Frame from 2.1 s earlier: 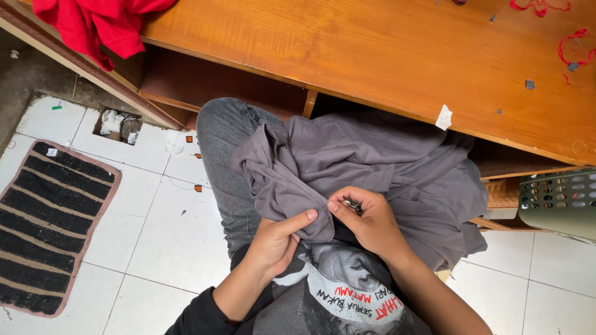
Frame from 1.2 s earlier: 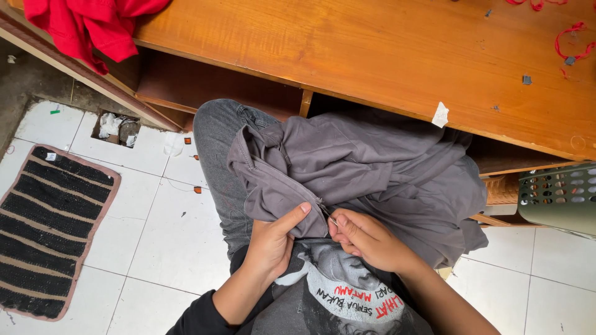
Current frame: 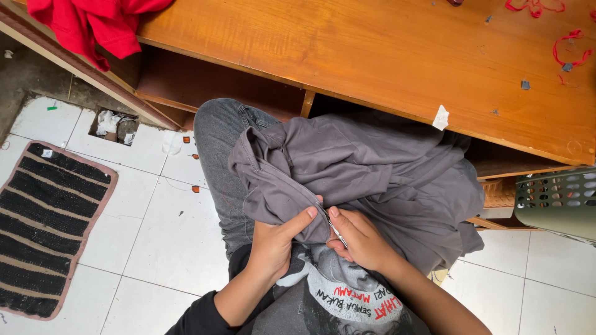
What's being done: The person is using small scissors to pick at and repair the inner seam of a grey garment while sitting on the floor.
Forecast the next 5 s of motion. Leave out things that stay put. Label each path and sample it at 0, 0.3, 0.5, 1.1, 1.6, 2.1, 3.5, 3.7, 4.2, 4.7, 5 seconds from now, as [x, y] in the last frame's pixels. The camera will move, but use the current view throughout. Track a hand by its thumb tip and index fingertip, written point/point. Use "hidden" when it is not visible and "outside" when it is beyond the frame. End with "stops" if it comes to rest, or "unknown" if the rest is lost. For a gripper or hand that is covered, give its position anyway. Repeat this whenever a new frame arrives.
small metal scissors: [333, 226] [332, 222] [331, 222] [330, 221] [330, 221] [329, 220] [329, 218] [328, 219] [328, 218] [326, 216] [325, 214]
left hand: [311, 215]/[308, 194] [312, 215]/[300, 189] [311, 216]/[300, 190] [311, 218]/[298, 191] [310, 217]/[298, 194] [311, 218]/[297, 194] [313, 219]/[299, 194] [313, 219]/[299, 194] [313, 219]/[299, 194] [302, 210]/[291, 188] [304, 211]/[291, 186]

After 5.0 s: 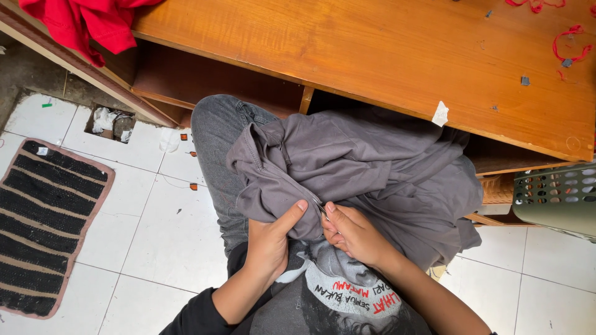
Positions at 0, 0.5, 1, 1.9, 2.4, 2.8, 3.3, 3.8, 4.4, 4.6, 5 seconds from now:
left hand: [302, 208]/[289, 183] [308, 202]/[290, 182] [311, 205]/[293, 184] [315, 206]/[294, 182] [317, 208]/[295, 184] [317, 207]/[296, 184] [314, 205]/[295, 182] [315, 204]/[293, 182] [317, 207]/[293, 182] stops

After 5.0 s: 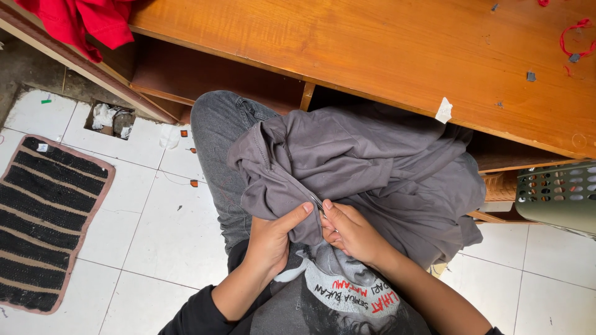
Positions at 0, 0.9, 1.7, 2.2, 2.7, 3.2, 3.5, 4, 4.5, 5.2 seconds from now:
left hand: [316, 209]/[295, 185] [317, 213]/[296, 187] [303, 201]/[287, 185] [307, 202]/[289, 185] [309, 204]/[289, 187] [309, 207]/[290, 187] [308, 203]/[289, 185] [310, 204]/[291, 186] stops

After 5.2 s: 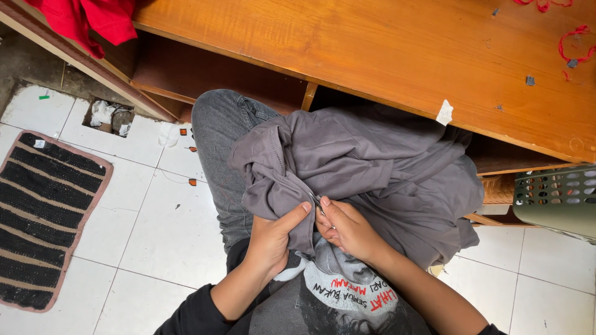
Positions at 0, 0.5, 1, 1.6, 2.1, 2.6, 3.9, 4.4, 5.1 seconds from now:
small metal scissors: [319, 207] [320, 206] [320, 207] [321, 206] [319, 206] [319, 206] [316, 200] [313, 199] [310, 197]
left hand: [315, 207]/[294, 184] [316, 211]/[295, 186] [317, 213]/[296, 188] [316, 215]/[297, 189] [314, 216]/[297, 190] [314, 217]/[297, 191] stops
right hand: [327, 196]/[329, 226] [326, 195]/[330, 226] [327, 195]/[330, 226] [327, 192]/[330, 223] [323, 191]/[329, 220] [323, 191]/[330, 221] [322, 190]/[330, 218] [319, 188]/[328, 215] [314, 186]/[324, 212]

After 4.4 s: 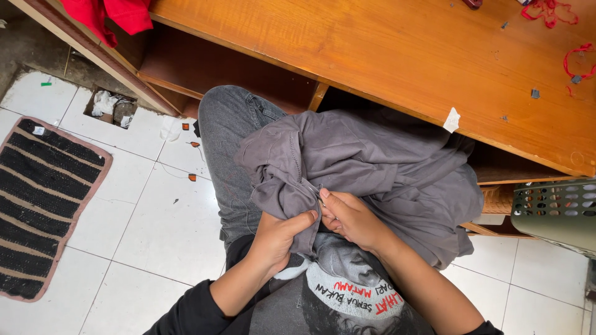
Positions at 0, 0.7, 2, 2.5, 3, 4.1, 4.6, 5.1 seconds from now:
grey garment: [364, 176] [362, 177] [362, 176] [364, 176] [363, 176] [377, 175] [382, 181] [372, 172]
small metal scissors: [319, 199] [316, 197] [311, 191] [313, 190] [330, 203] [353, 156] [359, 169] [324, 183]
thin grey fabric strip: hidden hidden hidden hidden hidden [309, 171] [310, 181] [263, 219]
left hand: [319, 219]/[303, 193] [318, 220]/[305, 194] [317, 222]/[308, 196] [318, 223]/[308, 196] [310, 217]/[300, 198] [243, 198]/[224, 188] [293, 172]/[299, 167] [273, 203]/[282, 203]
right hand: [326, 188]/[334, 215] [321, 186]/[330, 212] [316, 184]/[324, 212] [313, 182]/[325, 212] [330, 181]/[333, 214] [320, 176]/[349, 172] [330, 167]/[349, 183] [317, 190]/[322, 176]

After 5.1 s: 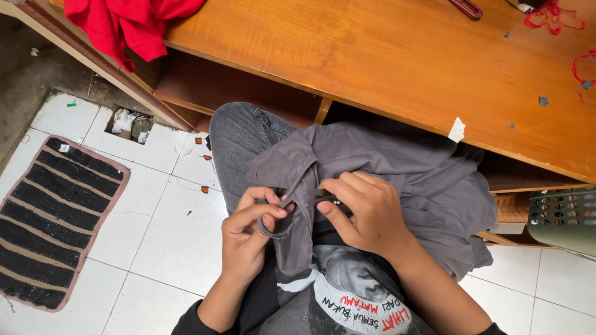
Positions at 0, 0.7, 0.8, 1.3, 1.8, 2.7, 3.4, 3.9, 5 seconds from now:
small metal scissors: [325, 195] [317, 218] [318, 218] [317, 219] [317, 221] [328, 224] [359, 209] [354, 211] [360, 222]
thin grey fabric strip: [266, 231] [293, 251] [296, 251] [308, 252] [310, 251] [301, 249] [249, 219] hidden [156, 197]
left hand: [276, 216]/[285, 216] [306, 246]/[312, 241] [309, 248]/[315, 242] [315, 248]/[319, 246] [313, 246]/[318, 241] [307, 242]/[310, 241] [248, 207]/[253, 208] [298, 219]/[288, 200] [327, 215]/[326, 218]
right hand: [318, 203]/[323, 189] [323, 221]/[324, 201] [323, 221]/[324, 201] [319, 221]/[321, 206] [320, 221]/[321, 210] [325, 227]/[331, 216] [335, 214]/[349, 217] [327, 210]/[344, 220] [332, 210]/[358, 225]

